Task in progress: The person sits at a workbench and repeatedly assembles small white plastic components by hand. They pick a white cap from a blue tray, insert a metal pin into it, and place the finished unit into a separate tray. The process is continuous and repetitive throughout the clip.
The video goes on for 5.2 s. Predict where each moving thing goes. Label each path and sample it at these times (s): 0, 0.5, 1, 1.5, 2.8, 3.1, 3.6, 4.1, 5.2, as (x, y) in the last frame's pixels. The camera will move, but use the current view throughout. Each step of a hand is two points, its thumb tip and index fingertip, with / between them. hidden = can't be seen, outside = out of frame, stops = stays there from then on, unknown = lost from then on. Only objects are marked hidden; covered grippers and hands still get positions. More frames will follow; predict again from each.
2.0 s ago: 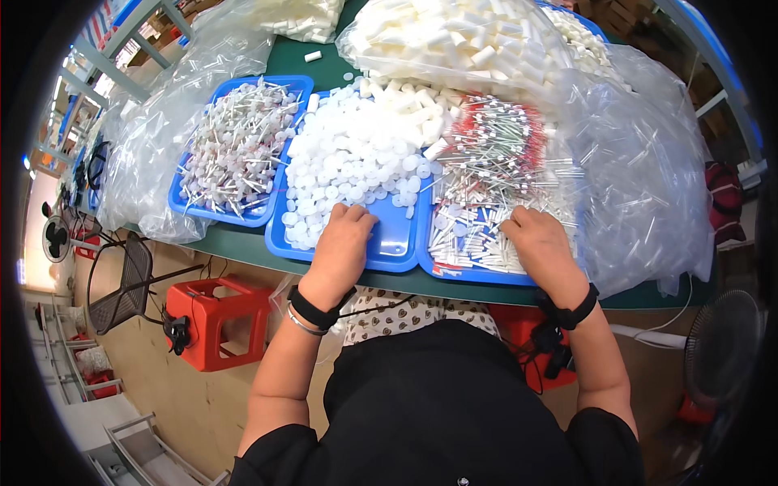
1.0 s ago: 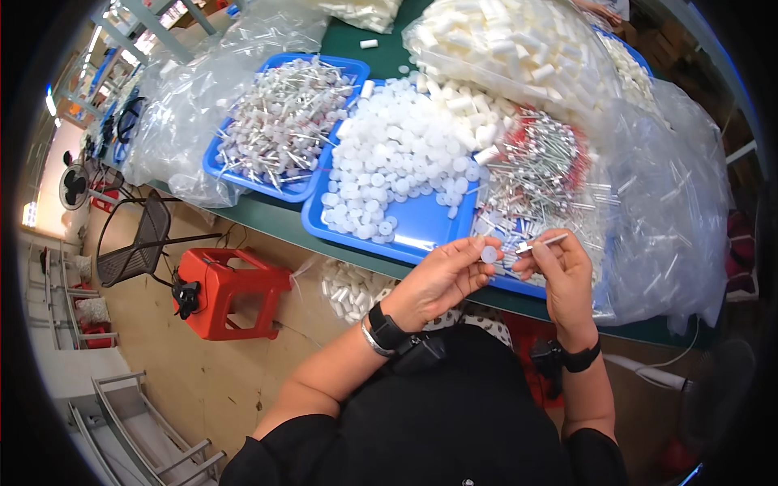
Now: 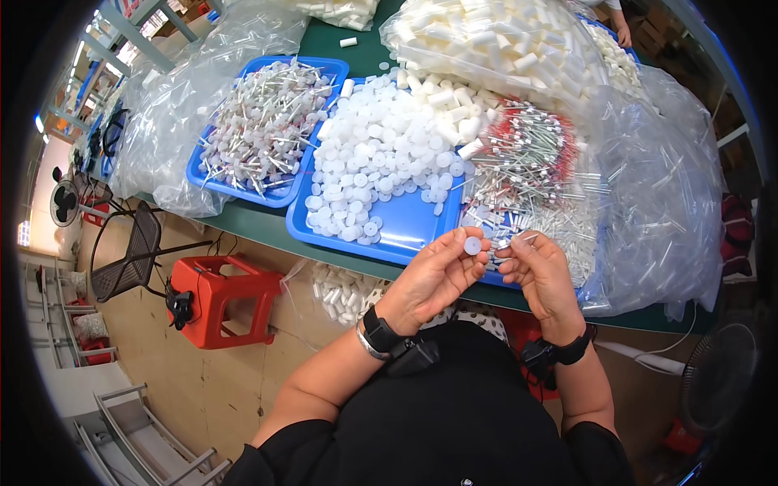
white round plastic cap: (472, 245) (466, 244) (473, 246) (477, 248) (459, 232) (461, 229) (468, 233) (483, 254) hidden
metal pin with white tip: (519, 244) (519, 246) (523, 242) (503, 260) (473, 242) (476, 238) (481, 242) (487, 260) hidden
left hand: (459, 229)/(477, 233) (454, 227)/(474, 233) (460, 233)/(482, 234) (469, 239)/(483, 234) (450, 227)/(465, 221) (452, 224)/(466, 217) (460, 233)/(471, 220) (478, 256)/(490, 241) (385, 234)/(389, 215)
right hand: (519, 238)/(516, 241) (516, 241)/(515, 243) (523, 235)/(519, 240) (502, 262)/(504, 258) (517, 257)/(519, 254) (510, 259)/(513, 253) (505, 260)/(509, 252) (490, 266)/(490, 261) (540, 236)/(539, 230)

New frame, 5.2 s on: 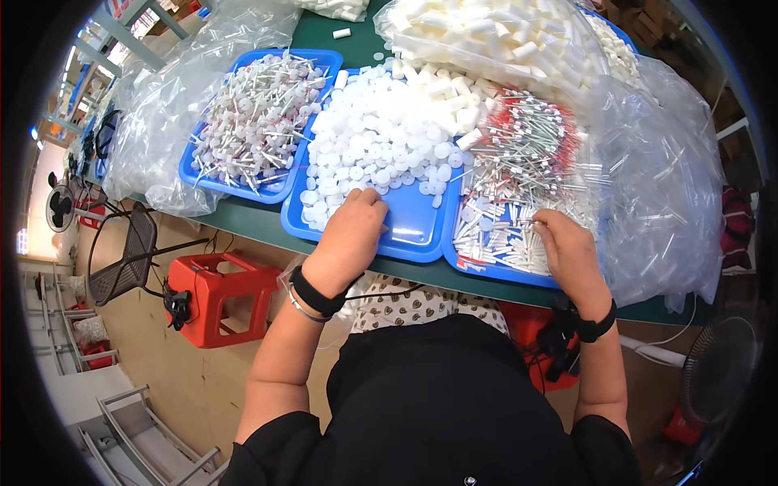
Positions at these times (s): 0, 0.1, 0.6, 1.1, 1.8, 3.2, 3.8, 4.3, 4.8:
metal pin with white tip: hidden hidden (517, 228) (523, 236) (521, 240) (525, 244) (512, 246) stops
left hand: (382, 228)/(386, 209) (379, 221)/(383, 199) (411, 158)/(402, 126) (393, 162)/(381, 130) (401, 171)/(399, 142) (440, 208)/(450, 191) (468, 235)/(486, 223) stops
right hand: (541, 228)/(540, 222) (541, 229)/(541, 221) (524, 237)/(525, 226) (532, 244)/(531, 234) (527, 245)/(527, 237) (528, 252)/(531, 246) stops

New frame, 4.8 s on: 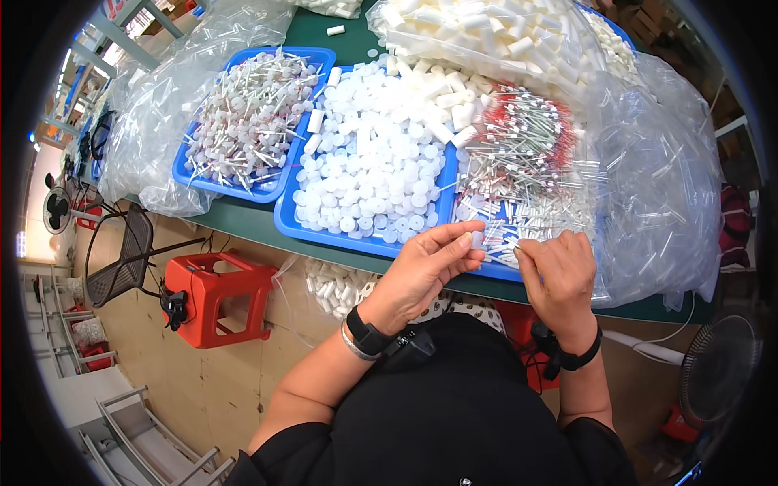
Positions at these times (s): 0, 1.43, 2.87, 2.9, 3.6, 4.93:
white round plastic cap: (475, 239) (457, 222) (325, 134) (288, 115) hidden hidden
metal pin with white tip: (513, 244) (474, 238) hidden hidden hidden hidden
left hand: (467, 239)/(480, 227) (444, 219)/(460, 213) (312, 142)/(328, 124) (272, 123)/(290, 105) (418, 210)/(426, 194) (466, 225)/(479, 232)
right hand: (523, 254)/(527, 246) (515, 252)/(514, 254) (510, 222)/(503, 216) (512, 218)/(507, 208) (482, 220)/(471, 211) (532, 227)/(524, 229)

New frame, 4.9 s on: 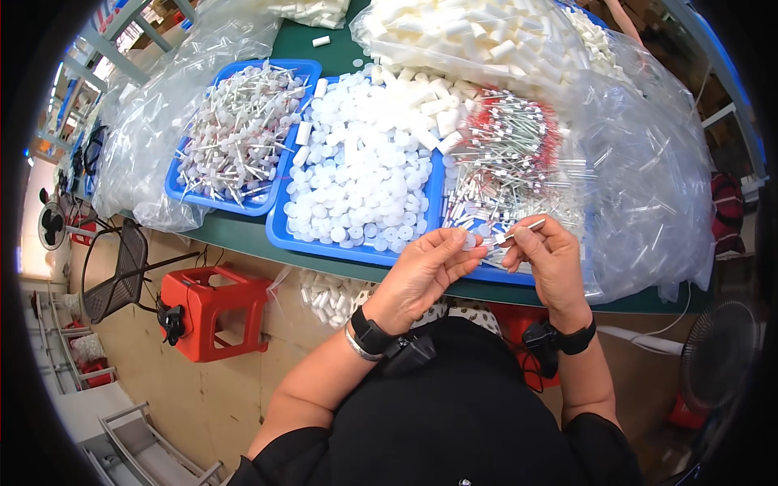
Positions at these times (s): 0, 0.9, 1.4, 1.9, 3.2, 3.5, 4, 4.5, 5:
white round plastic cap: (469, 241) (471, 239) (476, 241) (445, 221) (470, 244) hidden hidden hidden hidden
metal pin with white tip: (523, 231) (486, 245) (484, 243) (460, 232) (475, 249) hidden hidden hidden hidden
left hand: (454, 229)/(468, 236) (461, 235)/(473, 230) (467, 239)/(484, 235) (433, 216)/(449, 214) (464, 246)/(473, 232) (263, 128)/(278, 118) (399, 232)/(408, 207) (401, 225)/(406, 212) (414, 213)/(409, 198)
right hand: (520, 228)/(513, 231) (497, 251)/(499, 242) (487, 249)/(479, 250) (527, 244)/(524, 235) (478, 257)/(476, 250) (497, 237)/(496, 225) (482, 242)/(482, 224) (515, 225)/(503, 217) (511, 229)/(510, 221)

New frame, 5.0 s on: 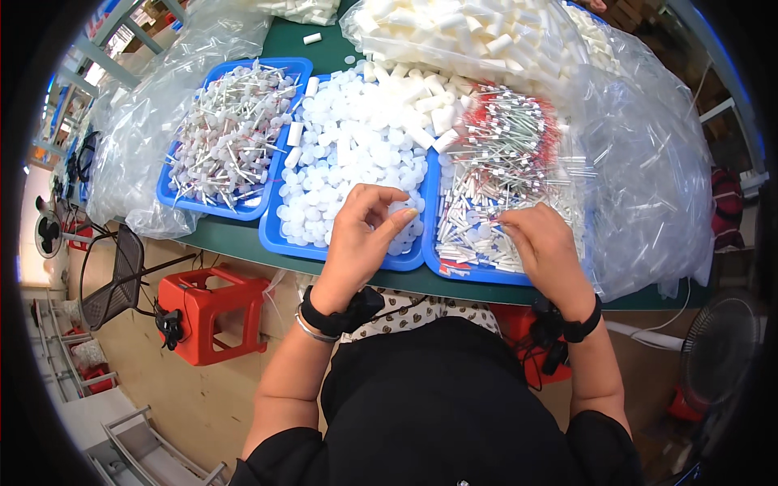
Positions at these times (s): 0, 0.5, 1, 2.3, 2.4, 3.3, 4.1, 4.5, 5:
white round plastic cap: hidden (452, 240) (455, 238) (451, 230) (457, 230) (417, 198) hidden hidden hidden
metal pin with white tip: (496, 222) (483, 246) (479, 245) (467, 239) (473, 239) (433, 208) hidden hidden hidden
metal pin with white tip: hidden hidden hidden hidden hidden hidden hidden (511, 227) (495, 243)
left hand: (409, 215)/(404, 200) (441, 231)/(459, 228) (445, 233)/(459, 226) (439, 226)/(453, 222) (442, 226)/(455, 221) (407, 203)/(416, 189) (388, 214)/(399, 190) (395, 197)/(392, 192) (426, 220)/(445, 217)
right hand: (510, 230)/(508, 221) (498, 253)/(501, 246) (501, 255)/(499, 248) (511, 250)/(515, 245) (506, 253)/(509, 246) (495, 243)/(486, 231) (511, 229)/(514, 228) (517, 230)/(523, 228) (504, 251)/(509, 248)

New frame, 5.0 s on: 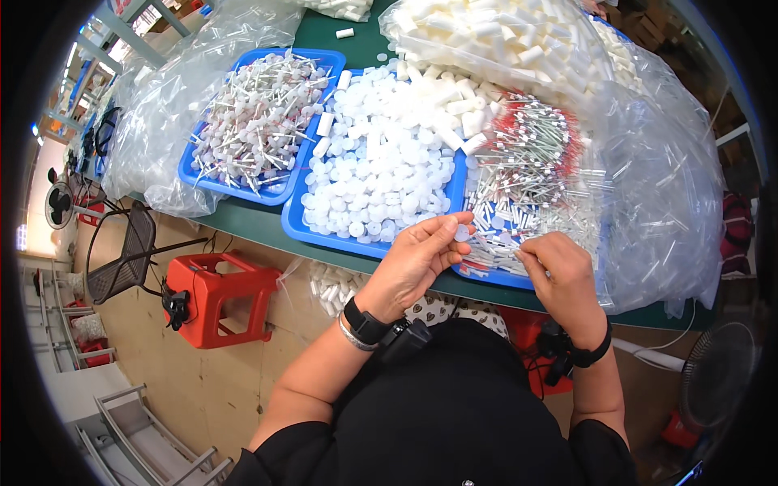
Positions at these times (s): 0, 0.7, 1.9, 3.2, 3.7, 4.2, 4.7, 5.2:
white round plastic cap: (462, 231) (483, 245) (460, 210) (480, 237) hidden hidden hidden hidden
metal pin with white tip: (515, 247) (492, 248) (480, 216) (488, 241) hidden hidden hidden hidden
left hand: (451, 219)/(468, 218) (472, 240)/(490, 236) (445, 199)/(465, 200) (470, 234)/(484, 227) (477, 226)/(485, 221) (319, 111)/(337, 117) (385, 191)/(381, 172) (406, 213)/(412, 190)
right hand: (524, 255)/(528, 252) (501, 258)/(504, 250) (498, 226)/(501, 222) (494, 243)/(486, 251) (488, 244)/(488, 238) (514, 237)/(509, 223) (542, 231)/(541, 223) (529, 241)/(523, 235)

